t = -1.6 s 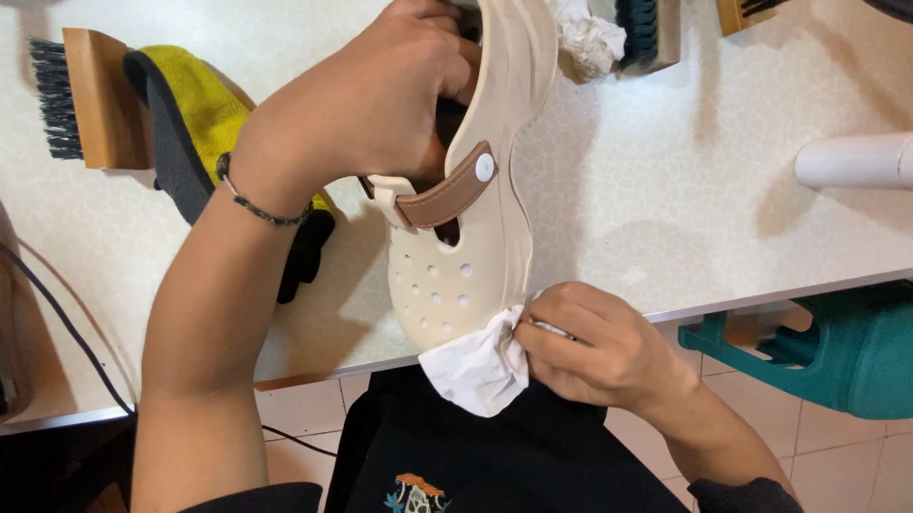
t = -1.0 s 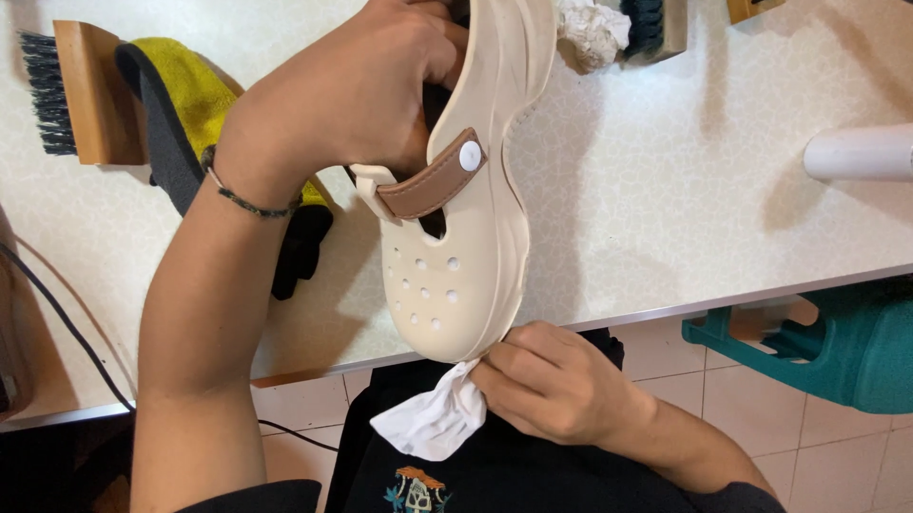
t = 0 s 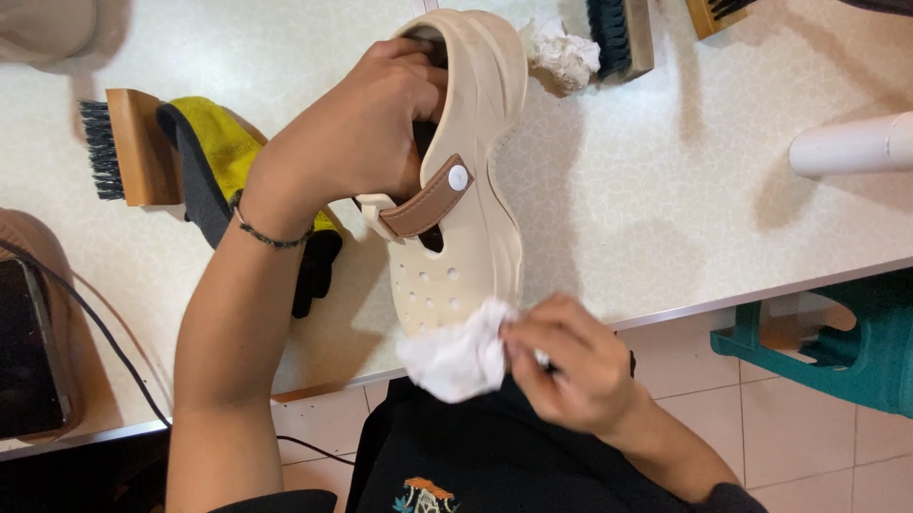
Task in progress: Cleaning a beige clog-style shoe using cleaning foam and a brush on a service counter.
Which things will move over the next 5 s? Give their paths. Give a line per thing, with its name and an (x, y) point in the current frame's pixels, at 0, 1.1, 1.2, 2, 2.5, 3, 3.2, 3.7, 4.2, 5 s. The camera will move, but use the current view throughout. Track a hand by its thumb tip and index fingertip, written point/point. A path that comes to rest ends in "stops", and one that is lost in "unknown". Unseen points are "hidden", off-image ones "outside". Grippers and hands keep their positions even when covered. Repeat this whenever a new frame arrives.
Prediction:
beige clog with brown strap: (459, 192) (439, 143) (439, 143) (439, 143) (439, 143) (439, 143) (459, 148) (468, 192) (442, 182) (437, 183)
white tissue: (456, 355) (614, 404) (606, 413) (586, 339) (639, 261) (639, 272) (635, 272) (635, 273) (606, 257) (620, 247)
white foam pump bottle: (860, 145) (860, 145) (860, 145) (860, 145) (860, 145) (860, 145) (860, 145) (860, 145) (860, 145) (889, 165)
left hand: (435, 169)/(403, 155) (476, 303)/(471, 304) (561, 397)/(553, 373) (594, 340)/(590, 352) (426, 252)/(431, 256) (428, 113)/(383, 92) (461, 105)/(423, 145) (412, 202)/(415, 192) (412, 143)/(383, 168) (361, 141)/(379, 133)
right hand: (510, 339)/(506, 331) (641, 407)/(623, 404) (668, 429)/(600, 413) (567, 350)/(597, 309) (638, 258)/(632, 237) (643, 271)/(627, 261) (657, 273)/(628, 258) (660, 278)/(627, 257) (623, 265)/(616, 252) (884, 143)/outside

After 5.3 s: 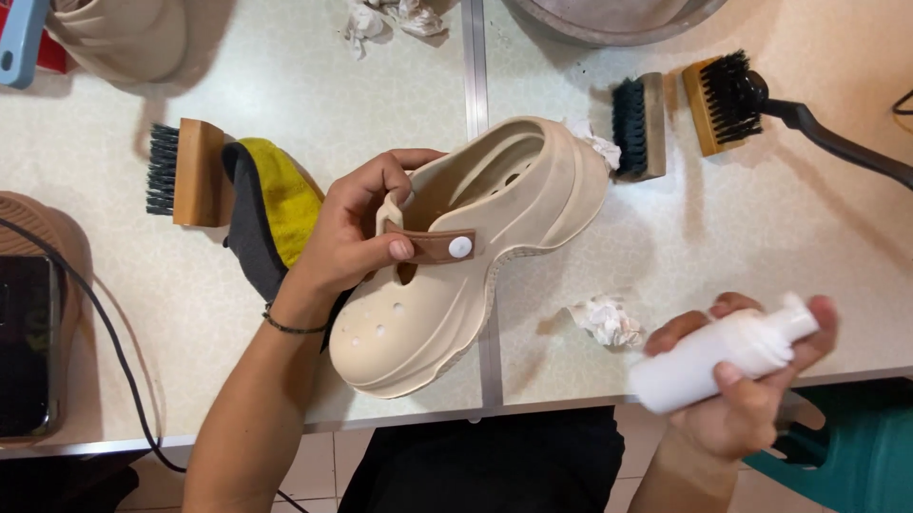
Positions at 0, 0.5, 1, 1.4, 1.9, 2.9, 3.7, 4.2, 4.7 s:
beige clog with brown strap: (464, 256) (469, 259) (468, 253) (463, 289) (466, 314) stops
white foam pump bottle: (720, 356) (573, 345) (599, 333) (568, 330) (563, 351) (635, 273) (857, 248) outside outside
black long-handled brush: (816, 128) (816, 128) (816, 128) (816, 128) (816, 128) (816, 128) (816, 128) (816, 128) (827, 102)
wooden block brush with black bristles: (720, 104) (720, 104) (720, 104) (720, 104) (720, 104) (720, 104) (720, 104) (720, 104) (770, 86)
left hand: (413, 240)/(395, 211) (432, 218)/(438, 201) (476, 164)/(497, 200) (489, 266)/(539, 241) (487, 287)/(528, 271) (510, 285)/(515, 274) (497, 281)/(518, 270) (501, 271)/(530, 264) (505, 270)/(534, 266)
right hand: (722, 365)/(816, 305) (533, 354)/(572, 289) (549, 351)/(594, 284) (529, 340)/(549, 296) (528, 362)/(547, 314) (602, 295)/(632, 219) (845, 235)/outside (819, 180)/outside (817, 127)/(833, 84)

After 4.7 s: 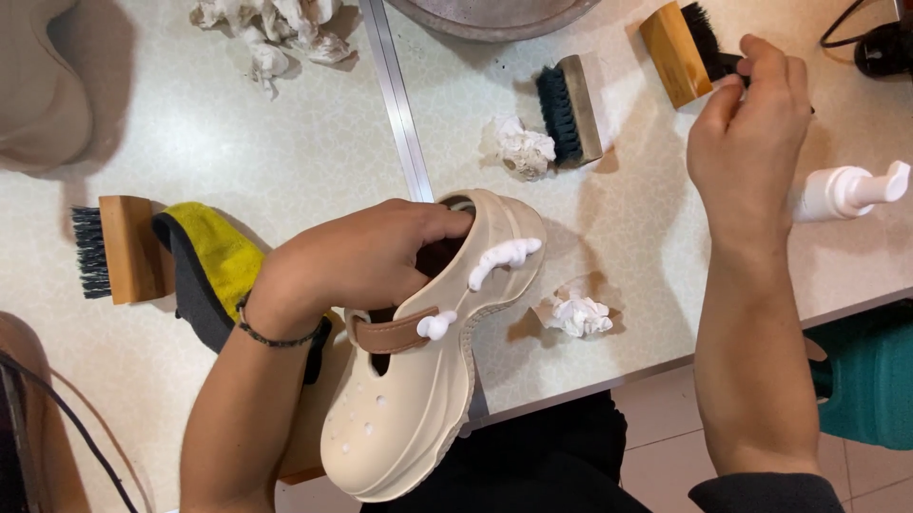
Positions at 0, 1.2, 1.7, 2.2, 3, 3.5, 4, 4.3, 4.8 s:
black long-handled brush: (730, 66) outside hidden hidden hidden (619, 140) (569, 319) (570, 315) (567, 334)
wooden block brush with black bristles: (680, 54) (616, 100) stops
left hand: (451, 290)/(481, 279) (451, 291)/(472, 283) (460, 295)/(492, 266) (456, 292)/(490, 264) (464, 300)/(488, 258) (461, 291)/(471, 284) (466, 289)/(468, 288) stops
right hand: (739, 84)/(746, 39) (749, 17)/outside unknown

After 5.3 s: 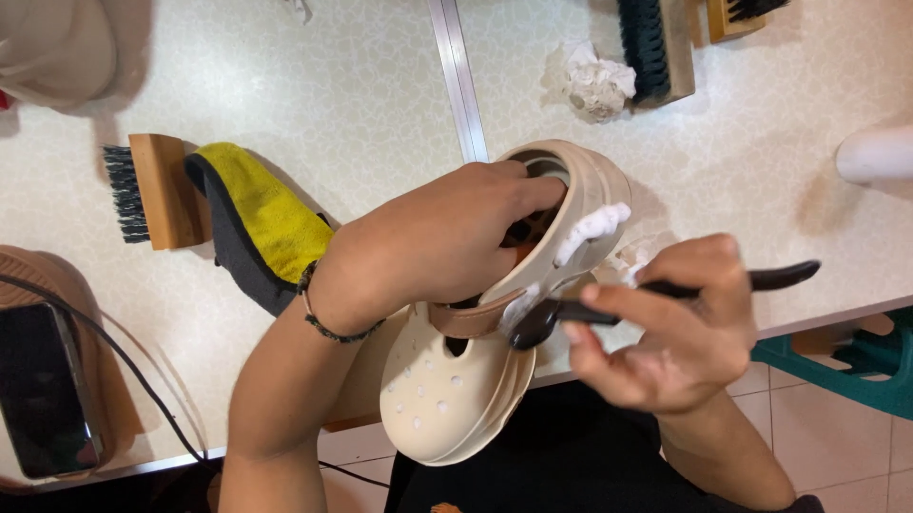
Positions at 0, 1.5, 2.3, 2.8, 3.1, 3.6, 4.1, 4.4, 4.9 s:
beige clog with brown strap: (492, 302) (496, 301) (521, 313) (532, 314) (529, 316) stops
black long-handled brush: (659, 291) (673, 297) (756, 283) (753, 277) (752, 287) (752, 321) (732, 342) (752, 293) (713, 241)
left hand: (529, 243)/(530, 249) (425, 201)/(439, 194) (518, 280)/(597, 278) (531, 288)/(592, 273) (513, 318)/(600, 267) (532, 273)/(606, 263) (540, 275)/(603, 267) (537, 300)/(583, 284) (527, 297)/(554, 299)
right hand: (572, 318)/(590, 294) (590, 320)/(615, 295) (670, 319)/(696, 285) (651, 319)/(676, 296) (645, 306)/(668, 285) (650, 312)/(677, 300) (637, 336)/(670, 324) (644, 309)/(673, 297) (607, 314)/(630, 287)

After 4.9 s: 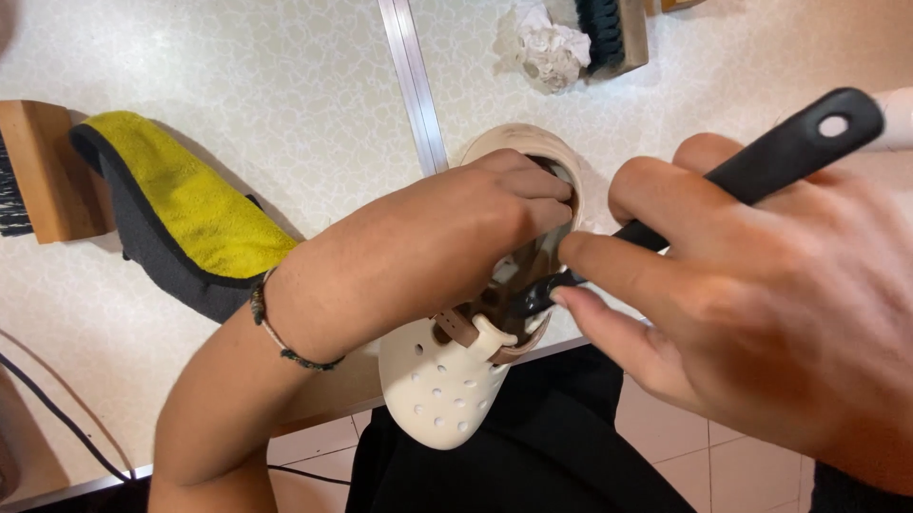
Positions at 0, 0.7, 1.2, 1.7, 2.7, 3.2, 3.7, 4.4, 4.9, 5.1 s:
beige clog with brown strap: (485, 296) (488, 293) (487, 292) (490, 291) (469, 288) (472, 289) (476, 287) (471, 289) (473, 292) (480, 288)
black long-handled brush: (678, 214) (695, 190) (685, 200) (707, 198) (675, 215) (674, 212) (688, 233) (659, 251) (642, 387) (649, 432)
left hand: (488, 279)/(516, 279) (507, 317)/(532, 275) (495, 233)/(546, 259) (503, 239)/(546, 259) (455, 240)/(508, 239) (484, 263)/(514, 246) (504, 275)/(513, 245) (483, 286)/(513, 235) (488, 286)/(530, 220) (483, 282)/(539, 205)
right hand: (571, 293)/(595, 264) (590, 263)/(605, 247) (595, 268)/(608, 245) (601, 258)/(621, 237) (583, 264)/(602, 234) (567, 269)/(587, 236) (573, 278)/(589, 249) (568, 295)/(587, 268) (532, 382)/(554, 366) (549, 393)/(584, 379)

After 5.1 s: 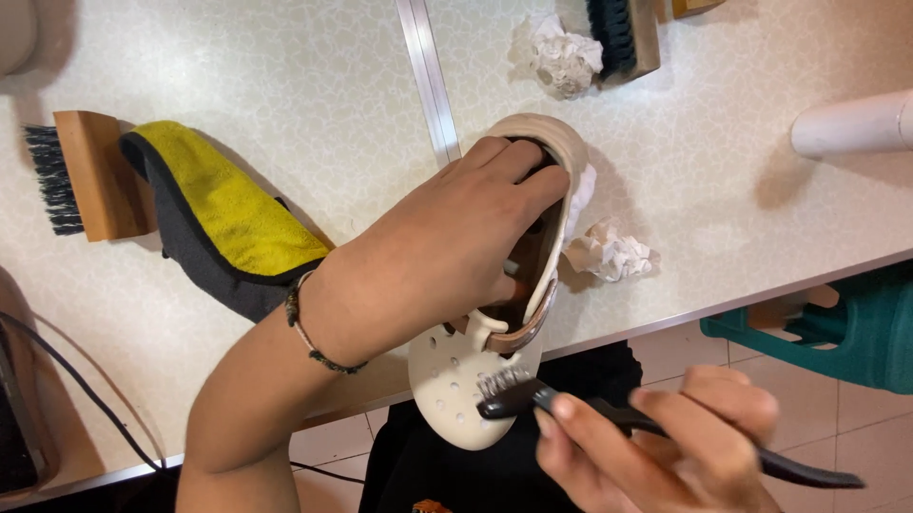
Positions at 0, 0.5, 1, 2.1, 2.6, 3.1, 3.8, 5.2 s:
beige clog with brown strap: (494, 288) (472, 246) (476, 244) (475, 242) (478, 251) (477, 253) (476, 247) (479, 255)
black long-handled brush: (659, 427) (664, 337) (654, 314) (662, 298) (674, 243) (678, 246) (655, 213) (637, 322)
left hand: (496, 282)/(550, 208) (498, 259)/(473, 161) (495, 261)/(474, 164) (479, 257)/(468, 171) (476, 261)/(468, 188) (481, 270)/(470, 182) (467, 259)/(468, 196) (475, 266)/(484, 193)
right hand: (560, 389)/(594, 376) (573, 318)/(598, 312) (570, 303)/(588, 301) (560, 305)/(572, 297) (580, 267)/(600, 252) (575, 269)/(591, 256) (578, 272)/(590, 256) (544, 329)/(562, 316)

